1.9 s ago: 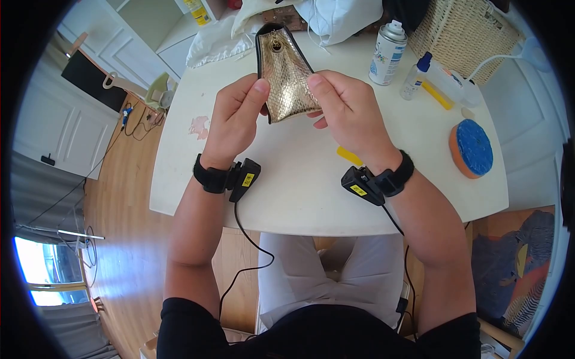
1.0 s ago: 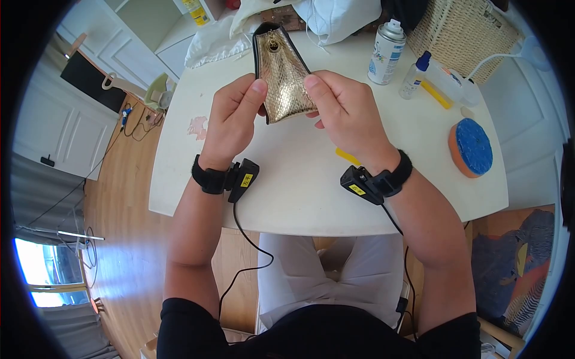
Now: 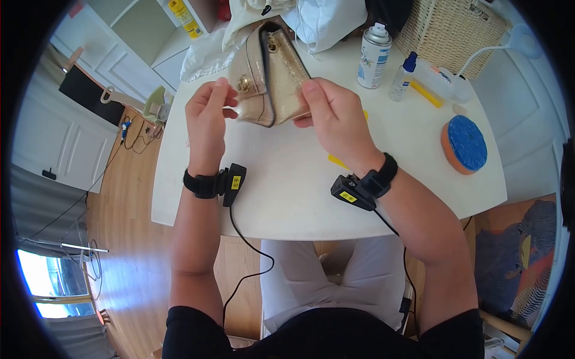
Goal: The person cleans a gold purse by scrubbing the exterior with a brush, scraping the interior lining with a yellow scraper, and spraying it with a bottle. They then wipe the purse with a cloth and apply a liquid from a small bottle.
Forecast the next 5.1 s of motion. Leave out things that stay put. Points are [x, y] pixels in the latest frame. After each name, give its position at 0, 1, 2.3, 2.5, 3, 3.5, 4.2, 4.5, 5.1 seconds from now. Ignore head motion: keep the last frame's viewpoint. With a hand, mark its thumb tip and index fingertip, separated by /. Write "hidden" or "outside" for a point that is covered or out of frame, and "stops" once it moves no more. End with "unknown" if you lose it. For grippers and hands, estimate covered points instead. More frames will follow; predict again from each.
gold snakeskin purse: [268, 75] [255, 94] [255, 97] [258, 98] [276, 100] [277, 101] [282, 99] [282, 98] [287, 95]
left hand: [218, 80]/[232, 88] [191, 82]/[192, 82] [193, 81]/[194, 84] [197, 82]/[197, 85] [220, 84]/[220, 80] [215, 85]/[222, 77] [213, 83]/[218, 75] [213, 83]/[219, 75] [228, 88]/[231, 77]
right hand: [303, 85]/[296, 98] [296, 94]/[294, 83] [391, 92]/[394, 91] [364, 78]/[371, 75] [300, 108]/[292, 95] [299, 102]/[293, 93] [336, 71]/[338, 63] [336, 75]/[333, 69] [336, 71]/[339, 64]

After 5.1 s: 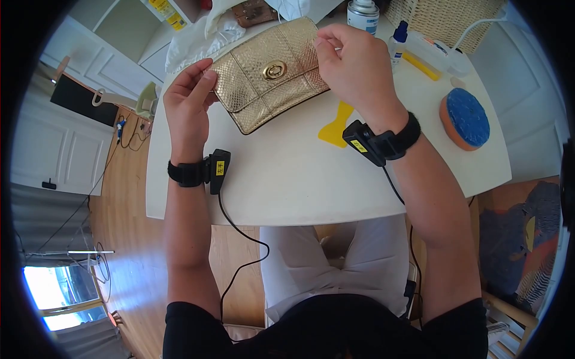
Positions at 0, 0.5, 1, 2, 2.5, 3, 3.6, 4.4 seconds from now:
left hand: [207, 73]/[210, 61] [215, 73]/[214, 62] [240, 86]/[217, 57] [253, 106]/[235, 49] [254, 107]/[236, 50] [255, 108]/[237, 49] [260, 114]/[243, 49] [253, 115]/[250, 52]
right hand: [319, 43]/[322, 37] [289, 73]/[316, 51] [297, 70]/[317, 52] [293, 66]/[308, 48] [292, 65]/[307, 47] [292, 75]/[305, 50] [297, 69]/[303, 51] [280, 82]/[292, 75]

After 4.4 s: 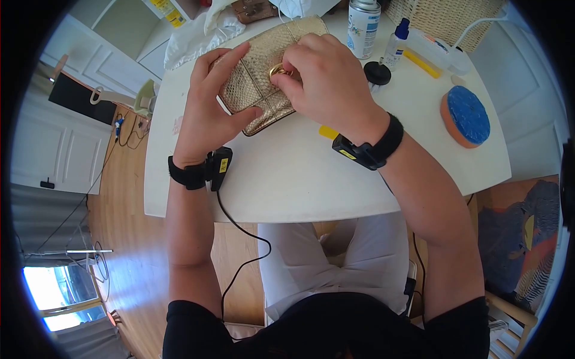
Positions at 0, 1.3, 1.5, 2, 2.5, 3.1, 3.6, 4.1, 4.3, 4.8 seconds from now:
right hand: [281, 77]/[293, 69] [287, 74]/[285, 71] [286, 73]/[289, 67] [287, 77]/[297, 71] [283, 74]/[293, 76] [285, 77]/[293, 69] [289, 68]/[290, 68] [282, 72]/[298, 81] stops

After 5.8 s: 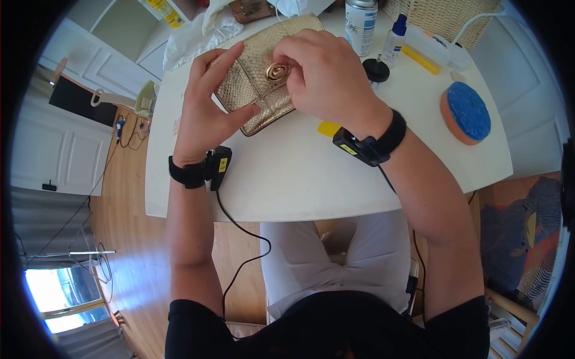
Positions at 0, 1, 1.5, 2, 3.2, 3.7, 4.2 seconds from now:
right hand: [287, 71]/[286, 68] [287, 72]/[284, 68] [282, 78]/[298, 77] [279, 72]/[299, 79] [286, 74]/[283, 65] [288, 71]/[281, 65] [284, 72]/[292, 68]

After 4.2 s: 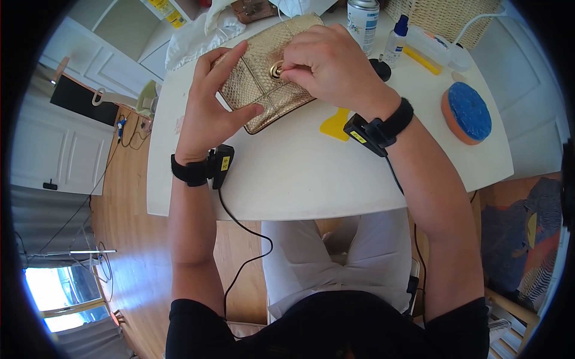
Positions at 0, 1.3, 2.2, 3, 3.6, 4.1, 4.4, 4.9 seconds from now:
right hand: [287, 72]/[295, 68] [283, 78]/[294, 74] [286, 73]/[293, 70] [287, 74]/[282, 72] [289, 70]/[285, 69] [287, 73]/[286, 66] [286, 73]/[287, 65] [291, 72]/[282, 64]

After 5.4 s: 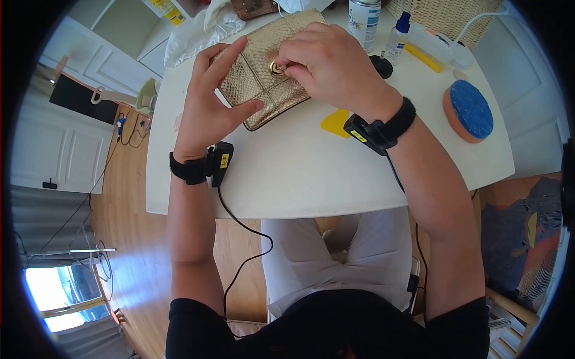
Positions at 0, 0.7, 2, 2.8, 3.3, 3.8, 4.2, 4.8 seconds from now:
right hand: [289, 67]/[287, 60] [286, 69]/[297, 61] [289, 70]/[294, 64] [282, 69]/[303, 73] [281, 67]/[298, 72] [285, 67]/[300, 73] [284, 66]/[299, 73] [289, 71]/[292, 65]

